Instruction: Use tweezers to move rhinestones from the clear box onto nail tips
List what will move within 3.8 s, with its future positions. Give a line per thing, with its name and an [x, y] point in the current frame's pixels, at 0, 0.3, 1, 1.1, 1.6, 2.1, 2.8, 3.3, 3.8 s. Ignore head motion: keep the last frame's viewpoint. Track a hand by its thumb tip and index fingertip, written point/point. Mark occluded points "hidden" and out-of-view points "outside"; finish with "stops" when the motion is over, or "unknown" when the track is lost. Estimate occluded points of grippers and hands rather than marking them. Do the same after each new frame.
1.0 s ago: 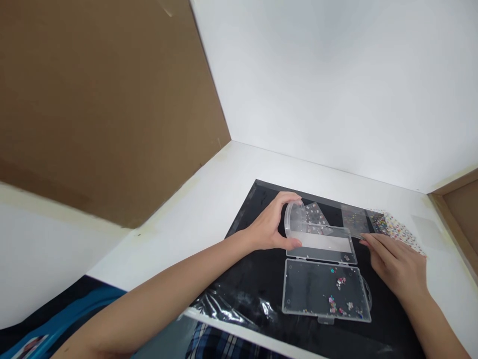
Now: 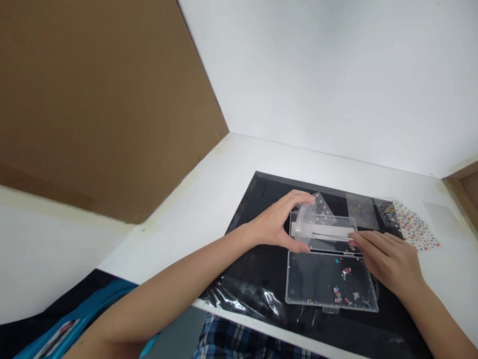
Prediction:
metal tweezers: [342, 238] [343, 239] [347, 242] [348, 244] [354, 249] [361, 252] [377, 248] [377, 248] [371, 252]
left hand: [307, 258]/[317, 202] [311, 255]/[317, 205] [308, 253]/[316, 203] [309, 252]/[316, 202] [311, 250]/[316, 203] stops
right hand: [358, 240]/[350, 237] [361, 242]/[351, 238] [361, 242]/[354, 241] [361, 243]/[355, 246] [362, 246]/[369, 262] [372, 248]/[372, 254] [372, 239]/[386, 262] [372, 239]/[388, 262] [373, 245]/[384, 268]

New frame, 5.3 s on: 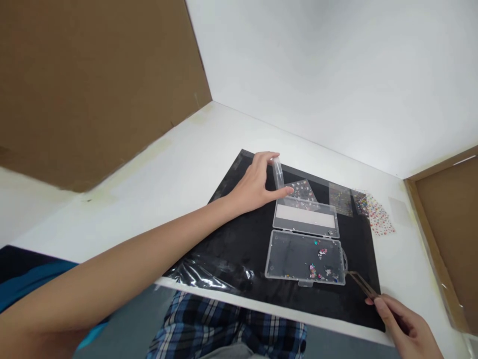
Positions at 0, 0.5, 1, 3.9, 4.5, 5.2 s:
round clear plastic lid: [278, 175] [281, 177] [280, 177] [278, 194] [282, 181] [281, 179]
metal tweezers: [367, 289] [371, 290] [377, 290] [348, 219] [360, 222] [365, 221]
left hand: [291, 190]/[280, 156] [293, 194]/[287, 158] [293, 193]/[286, 158] [280, 228]/[281, 173] [289, 199]/[283, 159] [290, 198]/[287, 160]
right hand: [376, 301]/[366, 304] [374, 306]/[369, 307] [384, 310]/[380, 305] [369, 223]/[354, 220] [375, 228]/[362, 221] [380, 230]/[370, 221]

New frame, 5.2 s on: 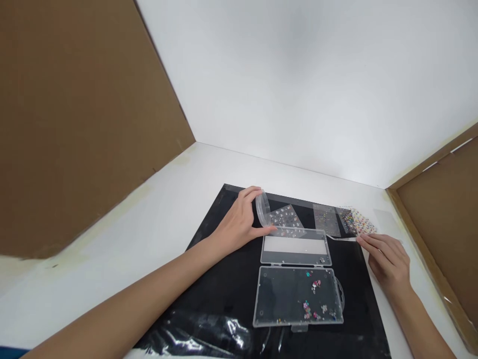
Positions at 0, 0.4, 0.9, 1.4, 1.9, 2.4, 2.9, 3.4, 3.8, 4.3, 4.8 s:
round clear plastic lid: [263, 209] [263, 209] [263, 210] [265, 211] [266, 212] [266, 211] [268, 212] [270, 214] [269, 211] [264, 208] [269, 223]
metal tweezers: [353, 239] [352, 241] [354, 243] [356, 247] [366, 251] [372, 256] [376, 253] [374, 247] [370, 246] [374, 244] [344, 234]
left hand: [275, 227]/[265, 190] [275, 226]/[265, 190] [275, 225]/[265, 191] [274, 222]/[266, 193] [275, 221]/[267, 193] [276, 223]/[268, 193] [279, 226]/[270, 193] [282, 234]/[271, 192] [280, 243]/[265, 196] [277, 237]/[261, 195] [270, 267]/[259, 202]
right hand: [369, 246]/[356, 239] [368, 248]/[354, 240] [369, 250]/[353, 243] [373, 255]/[356, 243] [380, 260]/[362, 248] [388, 266]/[369, 256] [390, 264]/[376, 254] [382, 256]/[373, 248] [376, 253]/[369, 242] [381, 254]/[373, 241] [354, 241]/[346, 235]

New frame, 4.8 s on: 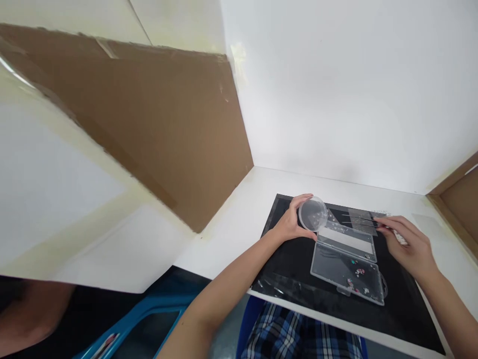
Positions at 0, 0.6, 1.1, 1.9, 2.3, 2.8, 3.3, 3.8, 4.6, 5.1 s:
round clear plastic lid: [313, 214] [308, 218] [311, 223] [310, 224] [310, 225] [309, 226] [308, 223] [309, 228] [313, 237] [310, 221]
metal tweezers: [371, 222] [339, 231] [345, 226] [342, 227] [342, 227] [342, 228] [348, 231] [348, 231] [341, 230] [347, 232]
left hand: [316, 246]/[306, 199] [315, 250]/[302, 209] [314, 259]/[304, 213] [313, 261]/[304, 213] [314, 262]/[305, 213] [308, 265]/[302, 210] [291, 241]/[304, 204] [309, 275]/[307, 211] [308, 272]/[318, 229] [312, 253]/[311, 205]
right hand: [381, 229]/[372, 222] [350, 232]/[338, 226] [356, 228]/[345, 222] [354, 231]/[343, 224] [354, 231]/[342, 224] [355, 232]/[344, 223] [359, 236]/[349, 228] [364, 230]/[350, 231] [359, 232]/[342, 228] [358, 229]/[349, 231]

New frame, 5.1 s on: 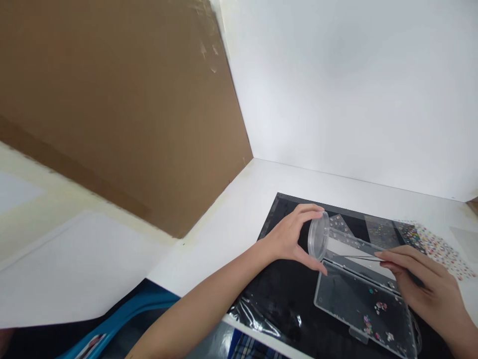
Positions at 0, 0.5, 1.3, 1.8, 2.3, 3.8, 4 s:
round clear plastic lid: [319, 236] [327, 242] [324, 230] [324, 230] stops
metal tweezers: [372, 259] [368, 304] hidden hidden [356, 283] [354, 273] [358, 276]
left hand: [320, 279]/[322, 216] [337, 276]/[327, 218] [339, 254]/[320, 212] [340, 252]/[320, 210] [338, 250]/[320, 208] [338, 246]/[320, 205] [338, 246]/[320, 206]
right hand: [389, 256]/[376, 258] [398, 316]/[377, 306] unknown

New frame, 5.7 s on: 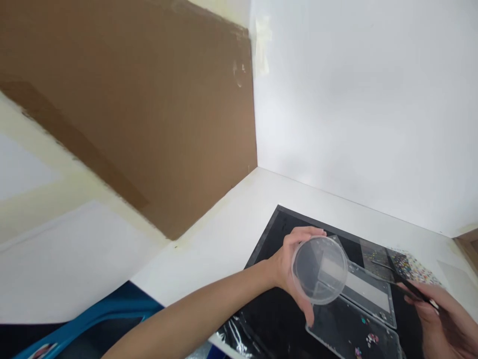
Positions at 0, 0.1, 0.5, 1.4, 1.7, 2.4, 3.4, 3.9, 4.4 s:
round clear plastic lid: [320, 270] [319, 279] [325, 285] [341, 275] [342, 278] stops
metal tweezers: [409, 286] [406, 283] [388, 282] [382, 272] [368, 272] [373, 274] [373, 275] [374, 274] [383, 272]
left hand: [307, 323]/[317, 232] [306, 324]/[316, 237] outside/[314, 247] [318, 257]/[338, 249] [322, 262]/[339, 252] [318, 259]/[338, 254] stops
right hand: [412, 297]/[403, 286] [407, 295]/[398, 285] [396, 288]/[385, 280] [392, 284]/[384, 274] [382, 282]/[373, 270] [386, 283]/[376, 270] [388, 284]/[376, 271] [388, 284]/[377, 270] [393, 284]/[388, 266]

